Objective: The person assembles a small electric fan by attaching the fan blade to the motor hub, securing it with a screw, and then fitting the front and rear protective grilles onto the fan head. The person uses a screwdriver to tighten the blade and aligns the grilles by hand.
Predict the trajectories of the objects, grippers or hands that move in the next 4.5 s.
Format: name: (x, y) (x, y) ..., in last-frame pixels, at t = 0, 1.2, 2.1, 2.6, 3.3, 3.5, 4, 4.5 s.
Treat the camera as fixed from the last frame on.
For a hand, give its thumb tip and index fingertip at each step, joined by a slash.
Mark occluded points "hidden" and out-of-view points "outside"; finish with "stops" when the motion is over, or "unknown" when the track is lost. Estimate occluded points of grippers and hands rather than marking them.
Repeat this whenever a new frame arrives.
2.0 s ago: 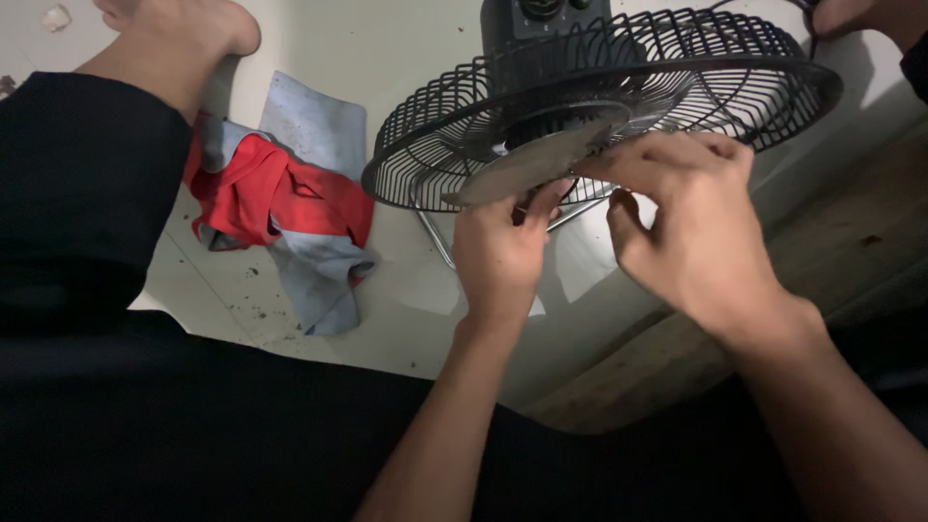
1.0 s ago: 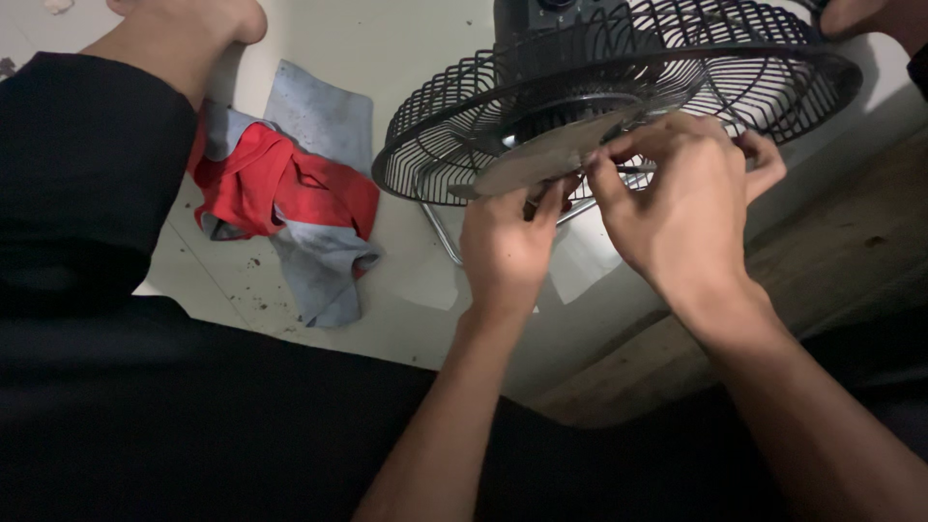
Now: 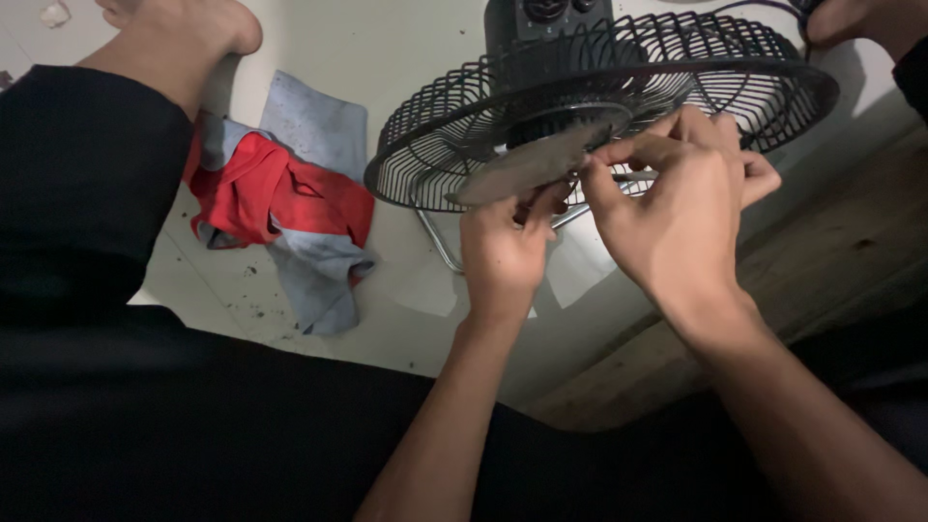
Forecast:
right hand: (588, 170)/(600, 159) (607, 190)/(600, 170) (603, 172)/(607, 160) (622, 200)/(597, 171) (617, 210)/(584, 174) (614, 209)/(580, 171) (612, 197)/(583, 166) unknown

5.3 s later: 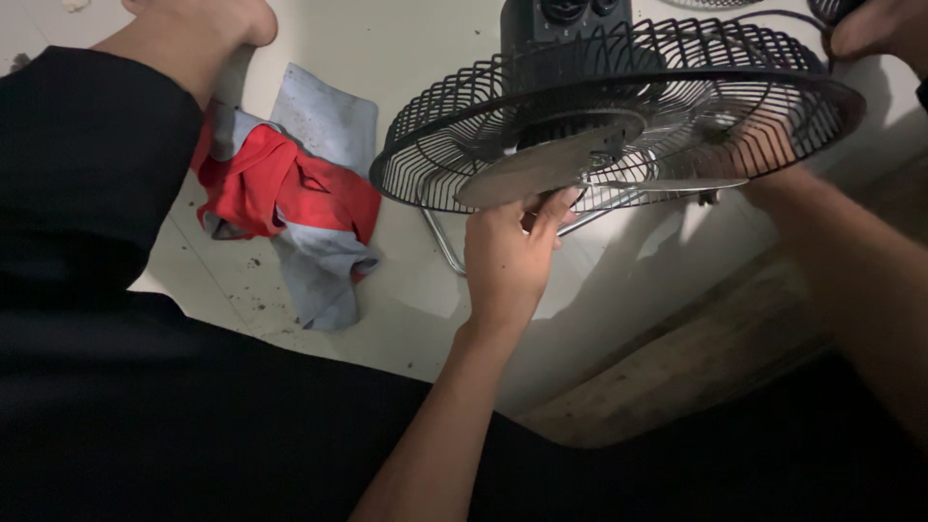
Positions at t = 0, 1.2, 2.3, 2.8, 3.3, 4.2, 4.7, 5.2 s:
grey metal fan blade: (558, 171) (538, 161) (532, 155) (540, 157) (553, 176) (535, 160) (545, 174) (545, 174)
stars-and-stripes screwdriver handle: (710, 162) outside (810, 226) (840, 235) (814, 239) (815, 247) (765, 276) (791, 275)
metal screwdriver shaft: hidden (896, 35) (691, 192) (737, 170) (727, 179) (725, 194) (683, 250) (791, 204)
left hand: (571, 191)/(564, 191) (564, 188)/(555, 209) (562, 188)/(558, 194) (563, 187)/(558, 197) (577, 211)/(517, 164) (505, 209)/(486, 189) (601, 297)/(565, 268) (700, 257)/(661, 257)
right hand: (720, 38)/(740, 49) (901, 47)/(880, 55) (725, 217)/(767, 115) (742, 201)/(828, 91) (737, 210)/(803, 115) (728, 218)/(782, 139) (703, 275)/(758, 185) (725, 275)/(791, 164)

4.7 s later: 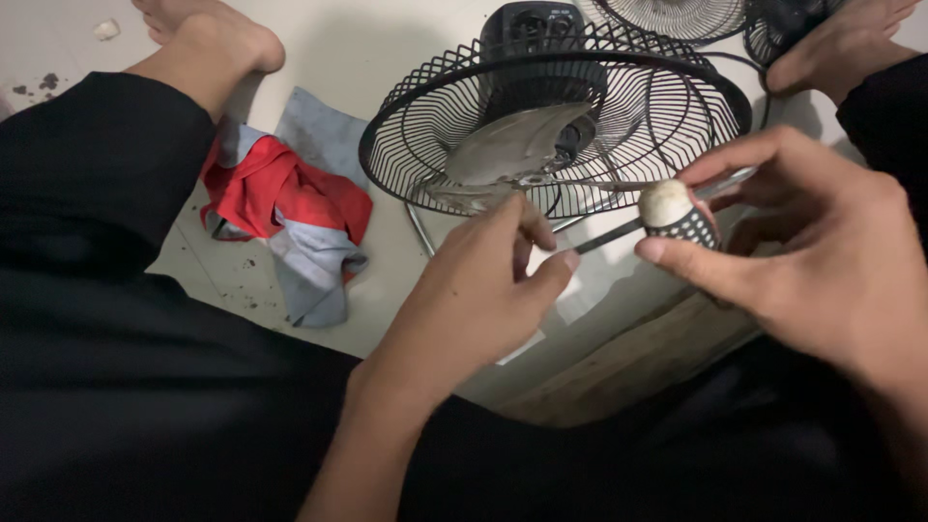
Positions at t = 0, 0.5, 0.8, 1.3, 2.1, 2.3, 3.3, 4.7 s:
stars-and-stripes screwdriver handle: (677, 219) (684, 216) (684, 199) (679, 203) (685, 199) (690, 197) (738, 185) (868, 138)
metal screwdriver shaft: (635, 228) (707, 178) (705, 163) (691, 150) (688, 151) (689, 151) (666, 217) (744, 202)
left hand: (568, 268)/(540, 249) (639, 220)/(613, 227) (646, 212)/(630, 211) (636, 206)/(617, 215) (633, 216)/(613, 230) (634, 225)/(614, 238) (640, 243)/(624, 267) (695, 220)/(679, 282)
right hand: (653, 249)/(691, 173) (664, 241)/(708, 150) (663, 224)/(702, 114) (646, 234)/(705, 110) (654, 220)/(714, 131) (662, 219)/(715, 131) (696, 217)/(704, 153) (855, 159)/(829, 140)

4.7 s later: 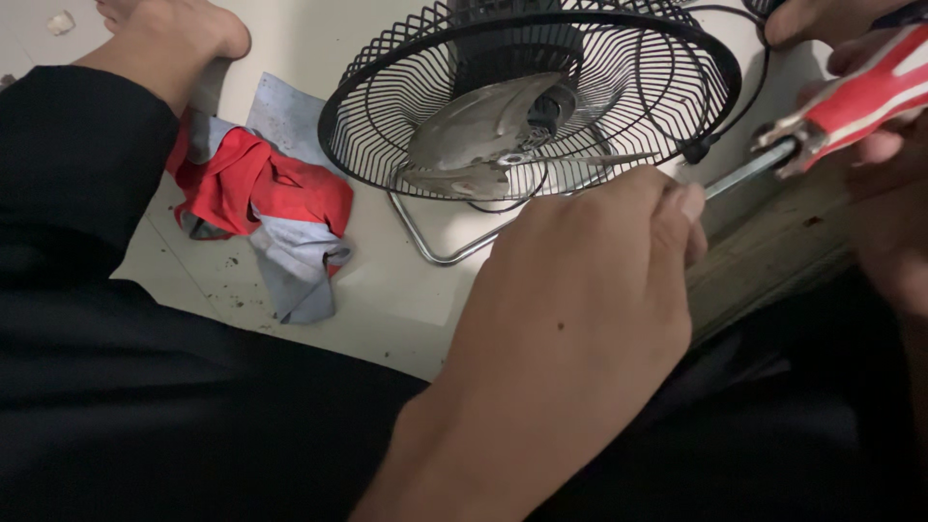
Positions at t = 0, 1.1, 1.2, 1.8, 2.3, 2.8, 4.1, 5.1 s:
stars-and-stripes screwdriver handle: (870, 96) (851, 99) (845, 99) (851, 79) (751, 169) (770, 201) (802, 126) (744, 126)
metal screwdriver shaft: (737, 175) (712, 179) (710, 179) (661, 99) (564, 86) (597, 164) (605, 138) (581, 144)
left hand: (681, 203)/(667, 270) (661, 188)/(662, 253) (656, 185)/(658, 252) (490, 117)/(546, 84) (442, 21)/(511, 24) (510, 137)/(546, 144) (517, 172)/(505, 184) (515, 171)/(501, 183)
right hand: (856, 120)/(827, 101) (902, 141)/(824, 74) (895, 150)/(829, 85) (841, 125)/(809, 101) (777, 153)/(750, 119) (747, 224)/(733, 193) (763, 171)/(766, 97) (726, 157)/(716, 105)

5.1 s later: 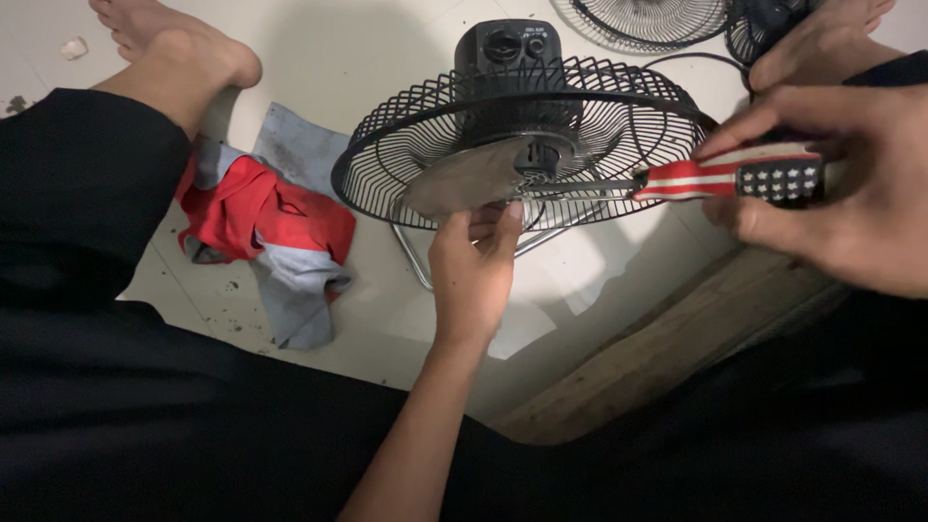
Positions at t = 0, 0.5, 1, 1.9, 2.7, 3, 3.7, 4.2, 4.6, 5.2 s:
stars-and-stripes screwdriver handle: (740, 180) (736, 167) (740, 163) (743, 163) (737, 164) (735, 154) (749, 138) (741, 134) stops
right hand: (721, 208)/(713, 157) (726, 199)/(718, 141) (715, 198)/(713, 139) (724, 197)/(718, 141) (716, 194)/(730, 130) (703, 176)/(739, 103) (707, 146)/(744, 95) (704, 143)/(736, 94) (698, 150)/(734, 94) (702, 152)/(739, 99)

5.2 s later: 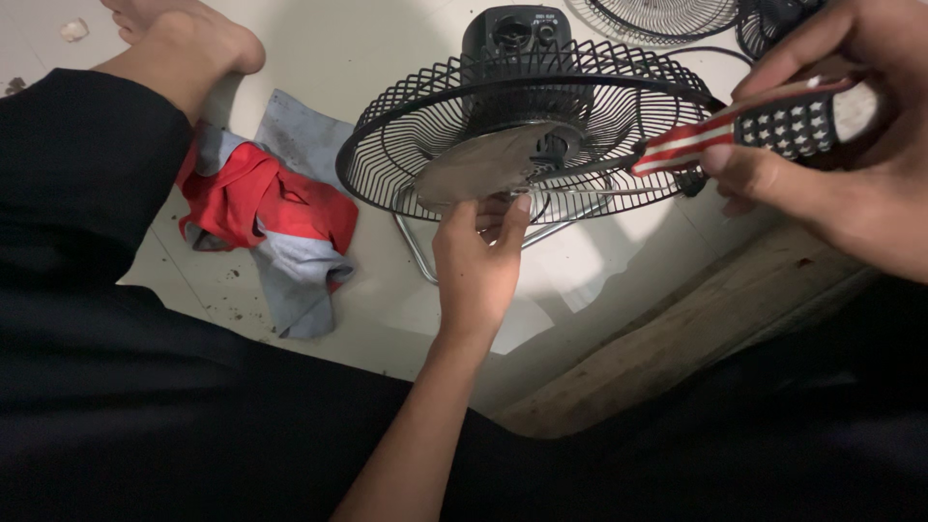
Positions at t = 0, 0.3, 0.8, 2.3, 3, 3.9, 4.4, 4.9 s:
stars-and-stripes screwdriver handle: (754, 128) (752, 130) (735, 109) (740, 122) (731, 116) (733, 115) (717, 116) (732, 123)
metal screwdriver shaft: (584, 168) (583, 169) (571, 164) stops
right hand: (715, 140)/(755, 86) (730, 142)/(764, 88) (723, 119)/(703, 92) (729, 131)/(769, 72) (745, 133)/(783, 56) (734, 130)/(775, 50) (723, 137)/(748, 58) (714, 150)/(750, 79)

